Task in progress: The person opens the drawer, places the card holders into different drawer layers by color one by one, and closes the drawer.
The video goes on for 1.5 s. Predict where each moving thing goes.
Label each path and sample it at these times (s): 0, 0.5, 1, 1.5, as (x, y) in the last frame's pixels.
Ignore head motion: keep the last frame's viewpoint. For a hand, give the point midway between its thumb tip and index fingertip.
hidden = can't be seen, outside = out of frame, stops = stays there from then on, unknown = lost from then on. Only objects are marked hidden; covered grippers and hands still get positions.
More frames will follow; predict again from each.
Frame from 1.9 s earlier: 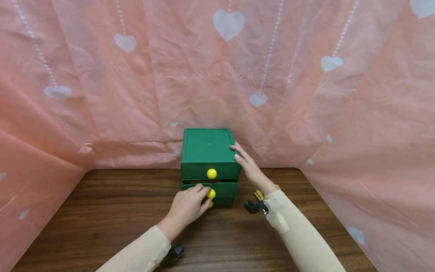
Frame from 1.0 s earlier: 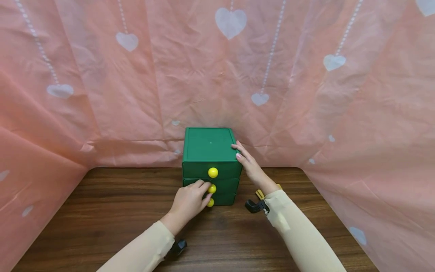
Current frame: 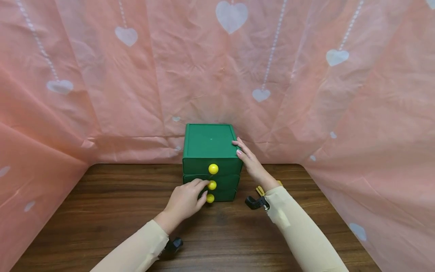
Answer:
left hand: (212, 188) (199, 168) (194, 149) (198, 146)

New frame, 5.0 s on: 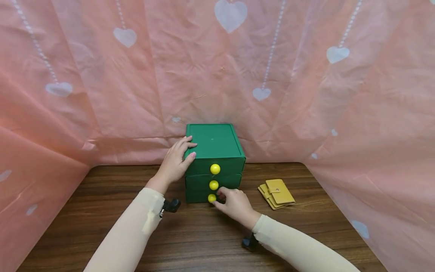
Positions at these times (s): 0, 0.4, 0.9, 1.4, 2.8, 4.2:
green drawer with yellow knob: (212, 196) (212, 196) (211, 197) (211, 198) (212, 207) (212, 205)
right hand: (219, 200) (216, 199) (216, 200) (216, 202) (218, 218) (217, 217)

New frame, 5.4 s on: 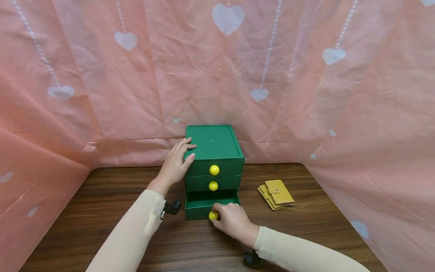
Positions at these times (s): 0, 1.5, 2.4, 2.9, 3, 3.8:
right hand: (216, 217) (217, 223) (217, 227) (222, 223) (224, 220) (246, 199)

